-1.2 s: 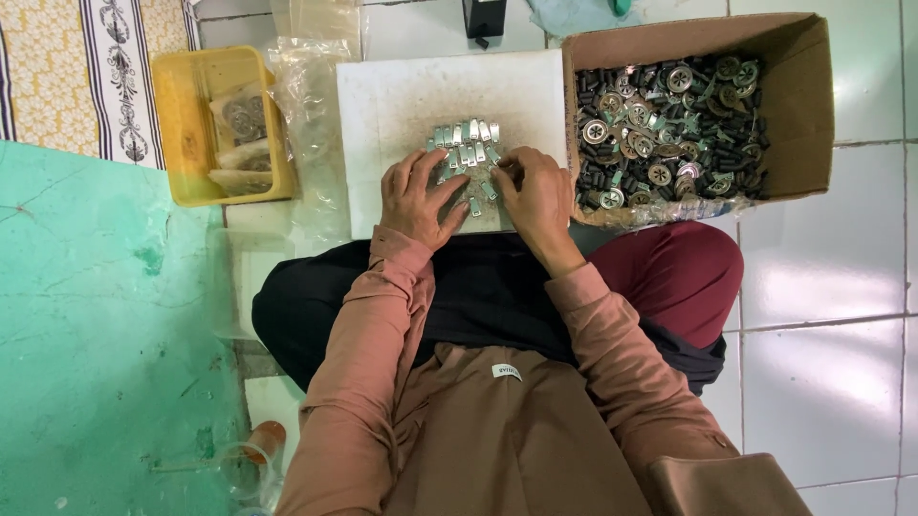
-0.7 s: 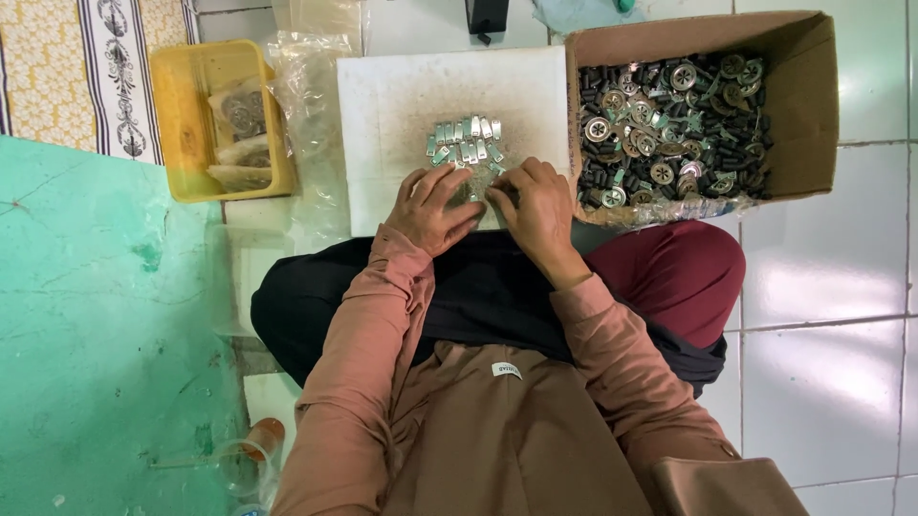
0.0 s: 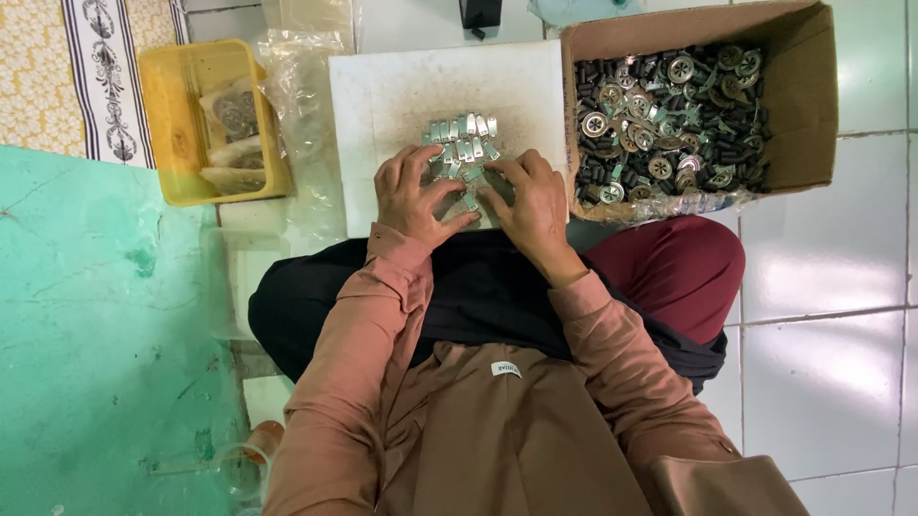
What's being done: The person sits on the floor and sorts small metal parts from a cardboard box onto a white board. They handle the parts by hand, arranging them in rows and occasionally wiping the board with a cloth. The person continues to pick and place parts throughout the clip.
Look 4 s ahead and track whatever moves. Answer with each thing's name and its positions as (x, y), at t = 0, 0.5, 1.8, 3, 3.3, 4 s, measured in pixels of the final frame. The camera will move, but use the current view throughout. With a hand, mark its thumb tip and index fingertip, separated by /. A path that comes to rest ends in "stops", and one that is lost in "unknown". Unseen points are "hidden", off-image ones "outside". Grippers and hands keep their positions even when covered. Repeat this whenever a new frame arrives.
small rectangular metal plate: (470, 204) (460, 180) hidden hidden hidden hidden
small rectangular metal plate: (482, 189) (472, 173) (463, 156) stops
round spoked metal part: hidden hidden (677, 174) (653, 136) (670, 137) (670, 137)
left hand: (480, 207)/(458, 187) (465, 183)/(456, 172) (624, 187)/(625, 166) (611, 150)/(616, 126) (609, 151)/(616, 154) (619, 90)/(630, 79)
right hand: (480, 190)/(488, 168) (477, 177)/(482, 163) (711, 124)/(719, 84) (639, 165)/(643, 146) (650, 128)/(655, 109) (647, 114)/(640, 110)

